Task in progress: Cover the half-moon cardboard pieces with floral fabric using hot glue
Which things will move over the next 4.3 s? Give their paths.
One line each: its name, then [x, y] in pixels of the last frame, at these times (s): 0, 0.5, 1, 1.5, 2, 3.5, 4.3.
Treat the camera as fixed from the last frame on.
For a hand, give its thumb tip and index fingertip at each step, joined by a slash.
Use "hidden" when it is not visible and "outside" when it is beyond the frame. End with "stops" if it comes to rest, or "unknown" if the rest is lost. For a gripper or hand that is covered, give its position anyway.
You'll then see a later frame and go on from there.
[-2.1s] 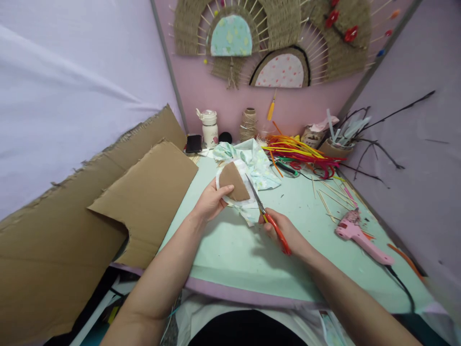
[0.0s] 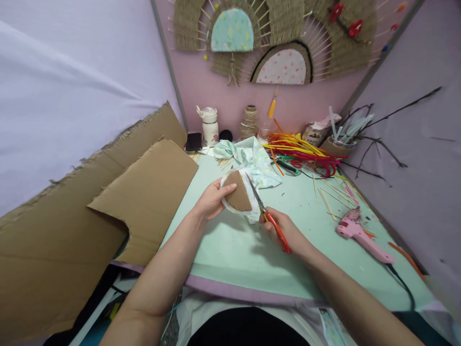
red and yellow handled scissors: [265, 213] [266, 212] [266, 213] [267, 212] [267, 212] [295, 200] [295, 200]
half-moon cardboard with fabric backing: [236, 192] [238, 193] [239, 195] [240, 197] [239, 201] [247, 198] [241, 202]
left hand: [238, 185]/[241, 179] [239, 187]/[242, 178] [239, 185]/[243, 184] [240, 187]/[245, 186] [242, 190]/[246, 191] [248, 191]/[245, 187] [240, 185]/[240, 190]
right hand: [259, 221]/[263, 226] [258, 221]/[270, 226] [258, 221]/[266, 226] [258, 220]/[272, 226] [258, 220]/[268, 226] [251, 185]/[250, 194] [246, 199]/[248, 205]

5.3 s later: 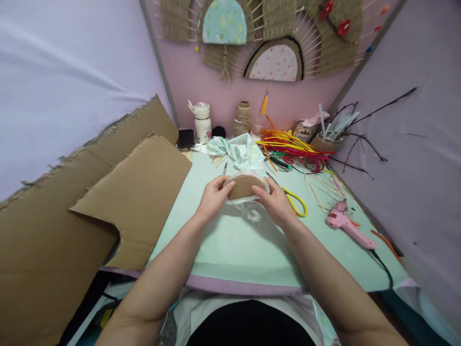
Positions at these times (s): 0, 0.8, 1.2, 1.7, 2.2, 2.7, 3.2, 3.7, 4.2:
half-moon cardboard with fabric backing: [246, 188] [249, 188] [252, 184] [249, 182] [250, 195] [250, 197] [240, 192] [231, 188] [227, 186]
left hand: [236, 182]/[237, 182] [241, 189]/[247, 174] [243, 191]/[247, 175] [238, 180]/[231, 169] [242, 187]/[243, 178] [242, 187]/[241, 178] [245, 185]/[246, 183] [233, 179]/[235, 175] [229, 177]/[231, 173]
right hand: [251, 188]/[249, 181] [259, 185]/[254, 176] [264, 181]/[260, 172] [265, 181]/[262, 172] [254, 188]/[253, 173] [256, 189]/[254, 180] [253, 186]/[252, 190] [278, 199]/[283, 200] [290, 208]/[293, 209]

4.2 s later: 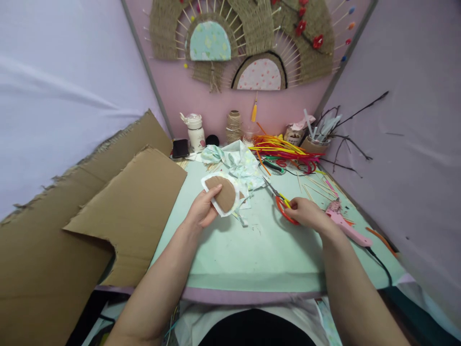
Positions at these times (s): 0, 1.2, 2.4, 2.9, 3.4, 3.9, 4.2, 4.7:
red and yellow handled scissors: [279, 199] [258, 219] [264, 223] [268, 225] [269, 225] [269, 226] [269, 225] [272, 228]
half-moon cardboard with fabric backing: [222, 194] [225, 197] [226, 199] [228, 201] [229, 202] [231, 206] stops
left hand: [223, 185]/[225, 180] [227, 189]/[230, 183] [229, 190]/[232, 185] [231, 193]/[233, 188] [230, 193]/[235, 190] [235, 198]/[238, 195] stops
right hand: [286, 211]/[289, 212] [254, 242]/[260, 229] [261, 237]/[265, 236] [266, 237]/[271, 240] [266, 243]/[273, 240] [268, 244]/[272, 240] [268, 242]/[271, 239] [270, 240]/[272, 242]

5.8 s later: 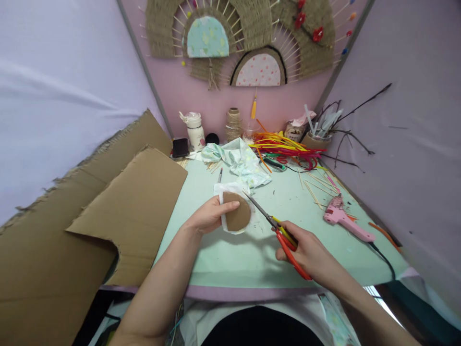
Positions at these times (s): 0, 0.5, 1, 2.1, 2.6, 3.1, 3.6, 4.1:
half-moon cardboard with fabric backing: [236, 211] [237, 214] [237, 215] [239, 220] [239, 223] [239, 224] [238, 225] [239, 228]
left hand: [240, 204]/[245, 199] [242, 207]/[246, 204] [240, 204]/[245, 204] [243, 209]/[249, 212] [245, 212]/[249, 219] [246, 215]/[249, 219] [244, 213]/[251, 218] [248, 216]/[259, 217]
right hand: [280, 249]/[278, 242] [278, 245]/[277, 243] [283, 243]/[285, 247] [287, 244]/[292, 249] [291, 250]/[289, 247] [289, 247]/[291, 250] [291, 249]/[294, 251] [289, 250]/[290, 249]

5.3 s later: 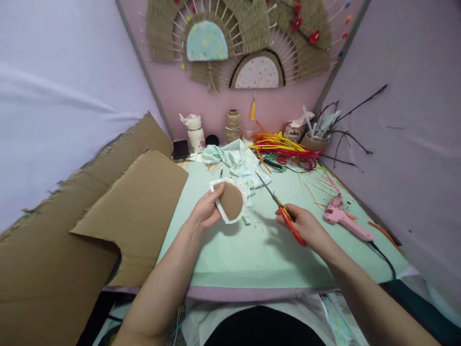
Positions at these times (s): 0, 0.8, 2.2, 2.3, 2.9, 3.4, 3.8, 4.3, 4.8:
red and yellow handled scissors: [281, 209] [274, 201] [280, 202] stops
half-moon cardboard with fabric backing: [229, 201] [216, 190] [226, 194] [226, 195] [229, 210] [210, 226] [202, 207] [198, 208] [191, 213]
floral fabric scrap strip: [246, 213] [246, 213] hidden hidden hidden [243, 207] [288, 169] [276, 203] [276, 203]
left hand: [227, 186]/[232, 183] [217, 182]/[219, 174] [234, 190]/[231, 183] [235, 190]/[231, 184] [224, 204]/[223, 200] [204, 222]/[199, 215] [198, 205]/[193, 197] [193, 208]/[188, 195] [244, 215]/[253, 219]
right hand: [275, 215]/[281, 220] [280, 209]/[285, 212] [244, 188]/[241, 193] [244, 188]/[242, 194] [258, 198]/[255, 201] [254, 212]/[249, 214] [301, 160]/[299, 158] [243, 192]/[247, 186] [249, 190]/[253, 183]

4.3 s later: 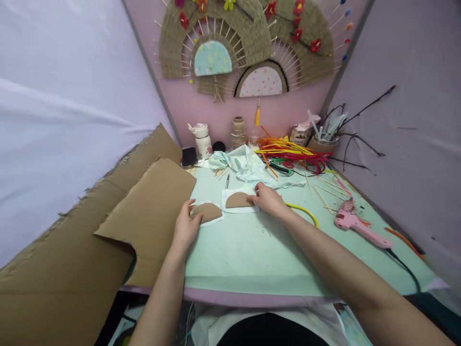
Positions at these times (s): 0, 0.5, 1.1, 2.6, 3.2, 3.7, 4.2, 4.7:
red and yellow handled scissors: [294, 210] [294, 210] [286, 209] [349, 226] [268, 251] [261, 243] [261, 240] [265, 240]
half-moon cardboard with fabric backing: [240, 200] [240, 203] [231, 199] [221, 195] [221, 196] [222, 199] [222, 200] [214, 201]
left hand: [202, 212]/[196, 199] [251, 219]/[260, 223] [237, 196]/[235, 188] [222, 193]/[224, 185] [228, 199]/[217, 187] [229, 201]/[217, 191] [229, 201]/[218, 192] [222, 200]/[209, 190]
right hand: [250, 196]/[254, 191] [255, 194]/[260, 188] [294, 221]/[297, 221] [340, 245]/[351, 238] [265, 281]/[257, 258] [259, 259]/[254, 254] [258, 256]/[255, 253] [256, 261]/[263, 240]

